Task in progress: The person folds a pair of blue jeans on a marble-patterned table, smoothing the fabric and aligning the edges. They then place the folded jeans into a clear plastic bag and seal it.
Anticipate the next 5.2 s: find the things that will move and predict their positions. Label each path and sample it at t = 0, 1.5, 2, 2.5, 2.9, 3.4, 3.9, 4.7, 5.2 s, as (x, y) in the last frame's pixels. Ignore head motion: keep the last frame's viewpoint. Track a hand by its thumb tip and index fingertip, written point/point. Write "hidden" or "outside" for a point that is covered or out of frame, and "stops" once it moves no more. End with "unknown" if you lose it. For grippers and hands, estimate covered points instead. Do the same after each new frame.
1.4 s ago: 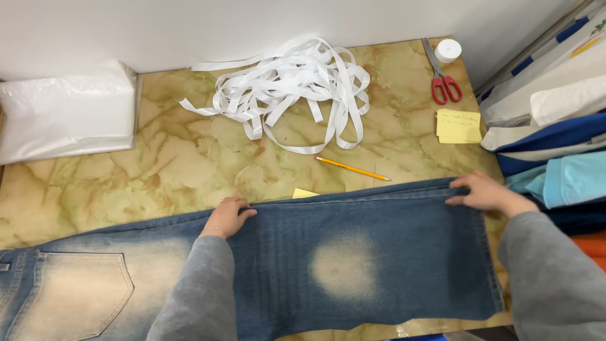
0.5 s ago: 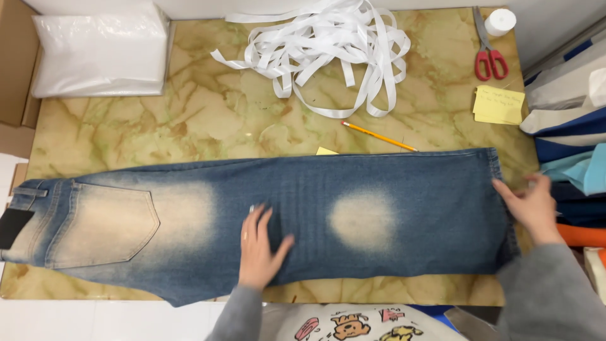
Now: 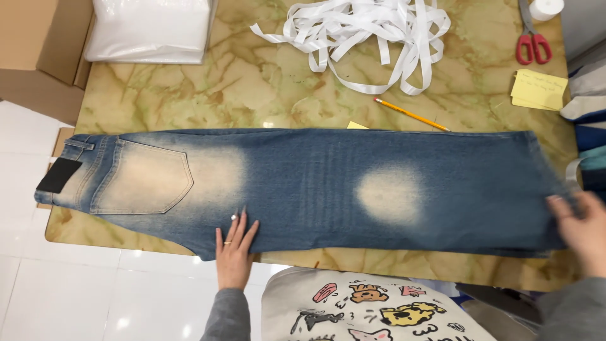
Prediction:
faded blue jeans: (284, 191) (284, 207) (276, 189) (266, 183) (277, 188) (284, 191) (292, 191) (288, 191) (279, 189)
left hand: (251, 251)/(257, 220) (132, 190)/(131, 186) (95, 131)/(85, 141) (86, 128)/(84, 138) (204, 172)/(197, 144) (184, 155)/(175, 130) (315, 157)/(310, 131) (367, 215)/(365, 183) (308, 231)/(317, 251)
right hand: (549, 195)/(560, 200) (318, 159)/(316, 156) (285, 145)/(290, 128) (287, 123)/(296, 122) (210, 180)/(212, 156) (422, 146)/(445, 133) (418, 158)/(429, 134) (502, 214)/(524, 193) (552, 241)/(539, 257)

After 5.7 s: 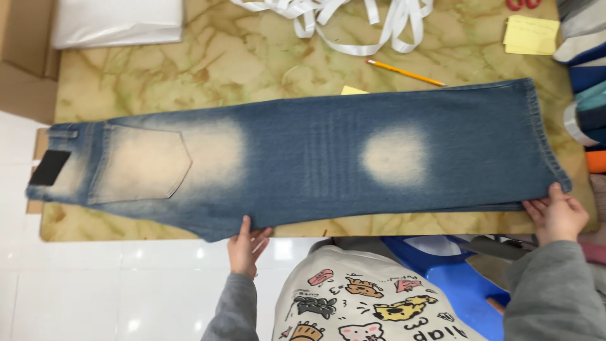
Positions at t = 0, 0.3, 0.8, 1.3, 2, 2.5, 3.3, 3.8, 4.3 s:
faded blue jeans: (282, 165) (283, 165) (278, 167) (282, 168) (290, 169) (296, 153) (281, 164) (259, 160) (263, 163)
left hand: (247, 216)/(255, 223) (206, 229)/(217, 231) (202, 233)/(209, 230) (316, 189)/(302, 165) (362, 162)/(351, 133) (386, 140)/(383, 110) (218, 149)/(208, 126) (128, 138)/(115, 115) (228, 227)/(214, 175)
right hand: (556, 180)/(556, 195) (548, 183)/(558, 192) (543, 191)/(550, 184) (371, 174)/(375, 156) (406, 135)/(418, 109) (510, 115)/(521, 91) (327, 146)/(336, 121) (322, 145)/(337, 120) (210, 194)/(213, 172)

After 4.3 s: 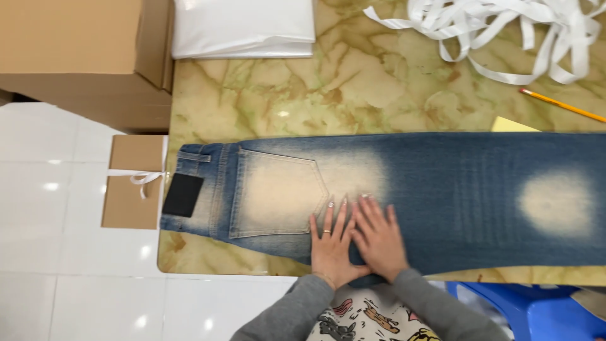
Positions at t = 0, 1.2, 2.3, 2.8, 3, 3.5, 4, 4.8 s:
faded blue jeans: (421, 204) (418, 218) (430, 143) (412, 193) (417, 193) (413, 192) (417, 193) (422, 193)
left hand: (374, 270)/(357, 212) (258, 161)/(265, 147) (228, 201)/(232, 195) (252, 246)/(251, 234) (328, 213)/(309, 199) (481, 238)/(476, 202) stops
right hand: (351, 232)/(351, 207) outside unknown

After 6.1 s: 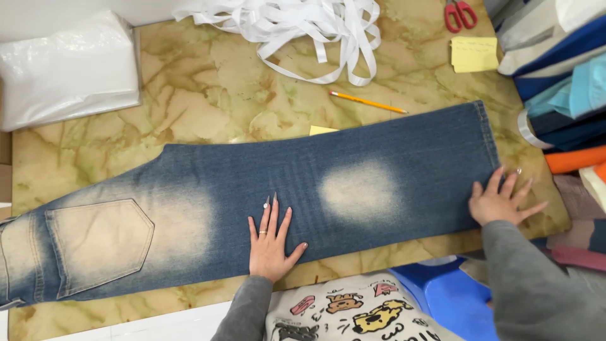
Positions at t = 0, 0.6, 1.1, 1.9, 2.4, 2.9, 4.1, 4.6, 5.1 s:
faded blue jeans: (246, 210) (251, 206) (251, 209) (211, 210) (196, 213) (229, 210) (243, 215) (239, 189) (253, 211)
left hand: (307, 244)/(291, 209) (296, 181)/(281, 156) (284, 187)/(267, 160) (77, 228)/(52, 205) (114, 250)/(87, 226) (148, 264)/(130, 235) (107, 196)/(111, 186) (25, 211)/(34, 197) (112, 293)/(115, 288)
right hand: (465, 177)/(490, 162) (418, 140)/(428, 115) (290, 185)/(294, 157) (257, 194)/(262, 164) (188, 221)/(190, 198) (285, 217)/(294, 191) (424, 139)/(424, 121) unknown

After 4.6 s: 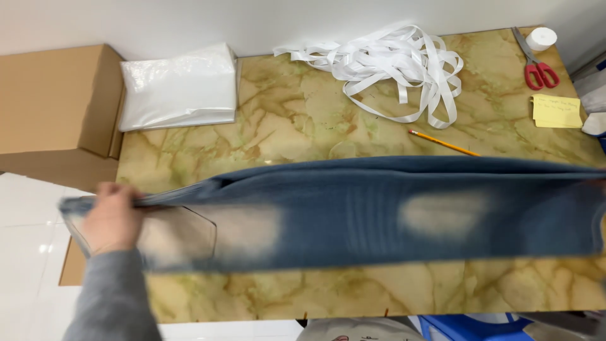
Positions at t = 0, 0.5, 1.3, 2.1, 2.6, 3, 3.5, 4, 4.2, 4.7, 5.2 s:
faded blue jeans: (317, 218) (326, 242) (322, 244) (329, 249) (327, 249) (332, 249) (332, 245) (337, 246) (322, 246) (300, 252) (314, 257)
left hand: (136, 211)/(144, 199) (180, 304)/(184, 299) (306, 285)/(281, 252) (333, 296)/(311, 256) (328, 257)/(317, 231) (373, 225)/(363, 198) (384, 205)/(375, 178) (257, 218)/(249, 195) (181, 223)/(166, 199) (245, 339)/(261, 326) (266, 322)/(269, 306)

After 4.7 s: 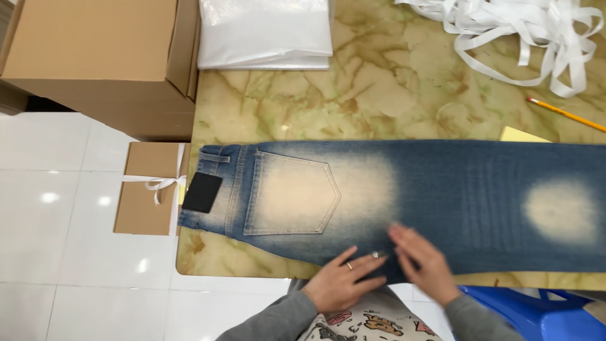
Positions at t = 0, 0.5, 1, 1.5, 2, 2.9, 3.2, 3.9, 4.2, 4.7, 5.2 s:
faded blue jeans: (428, 208) (438, 215) (437, 209) (432, 205) (426, 204) (433, 207) (424, 208) (426, 213) (462, 213) (486, 213) (489, 211)
left hand: (361, 291)/(384, 279) (372, 277)/(380, 262) (373, 239)/(359, 230) (368, 227)/(370, 225) (366, 226)/(359, 225) (363, 230)/(358, 223) (288, 259)/(304, 267) (253, 214)/(240, 214) (366, 250)/(367, 237) (369, 254)/(375, 243) (372, 246)/(371, 237)
right hand: (398, 252)/(390, 234) (376, 299)/(377, 253) (403, 256)/(409, 253) (398, 241)/(411, 243) (405, 241)/(421, 236) (362, 259)/(362, 235) (366, 254)/(363, 234) (365, 256)/(361, 236) (364, 254)/(365, 240) (378, 258)/(385, 245) (412, 199)/(419, 209)

